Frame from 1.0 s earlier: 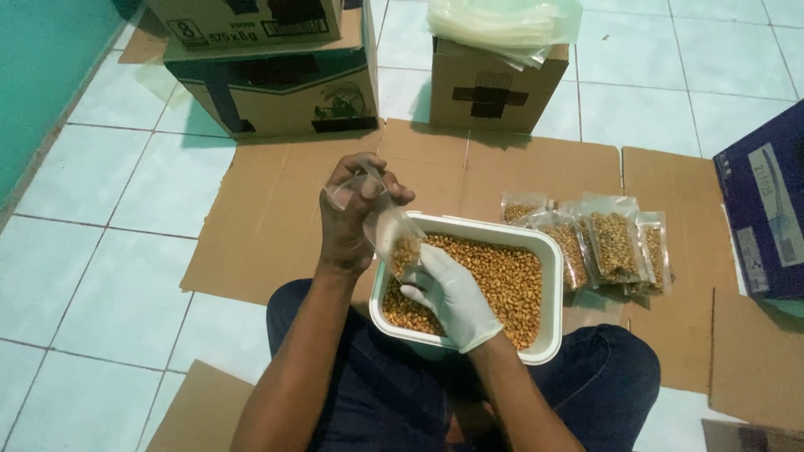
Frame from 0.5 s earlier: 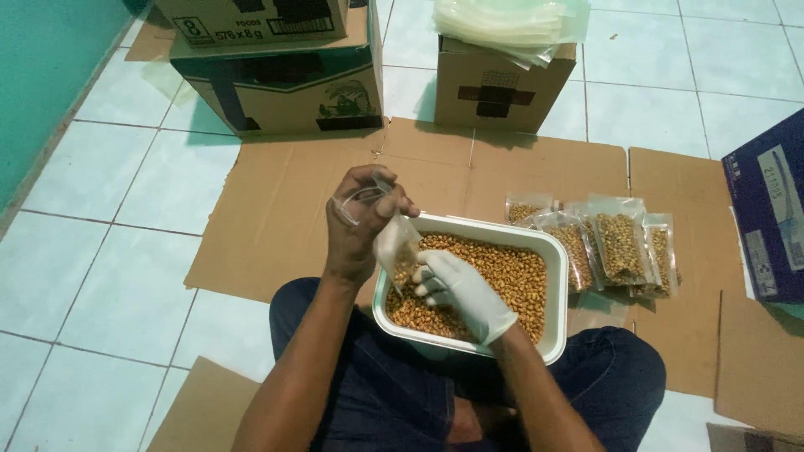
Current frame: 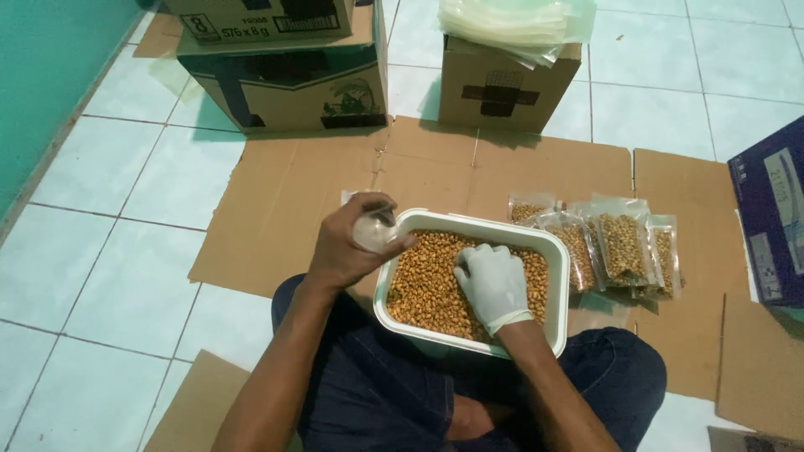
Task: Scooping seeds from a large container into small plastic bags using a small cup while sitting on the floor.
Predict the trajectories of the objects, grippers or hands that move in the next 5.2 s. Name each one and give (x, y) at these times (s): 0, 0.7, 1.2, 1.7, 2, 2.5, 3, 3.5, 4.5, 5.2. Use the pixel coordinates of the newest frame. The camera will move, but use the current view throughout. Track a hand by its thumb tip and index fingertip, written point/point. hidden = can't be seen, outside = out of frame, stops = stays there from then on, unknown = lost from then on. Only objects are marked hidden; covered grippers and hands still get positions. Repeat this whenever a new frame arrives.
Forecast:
small clear plastic bag with seeds: (374, 234) (397, 256) (399, 257) (397, 255) (398, 254) (395, 255) (397, 252) (397, 249) (365, 241) (371, 245)
left hand: (414, 246)/(392, 205) (412, 263)/(412, 234) (417, 256)/(408, 231) (420, 260)/(405, 232) (418, 258)/(404, 229) (407, 260)/(402, 227) (417, 256)/(402, 227) (418, 255)/(403, 228) (393, 235)/(374, 213) (395, 249)/(380, 222)
right hand: (457, 273)/(461, 266) (410, 256)/(411, 247) (452, 260)/(460, 244) (451, 257)/(454, 252) (445, 248)/(443, 242) (405, 250)/(408, 245) (451, 253)/(454, 241) (451, 256)/(456, 255) (447, 253)/(445, 241) (444, 252)/(444, 249)

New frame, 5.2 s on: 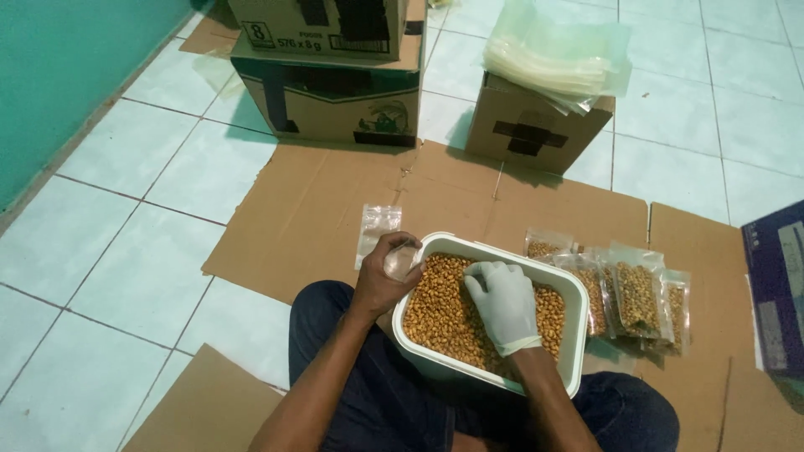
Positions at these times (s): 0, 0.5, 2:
right hand: (471, 279)/(471, 275) (415, 258)/(413, 250) (426, 264)/(425, 258)

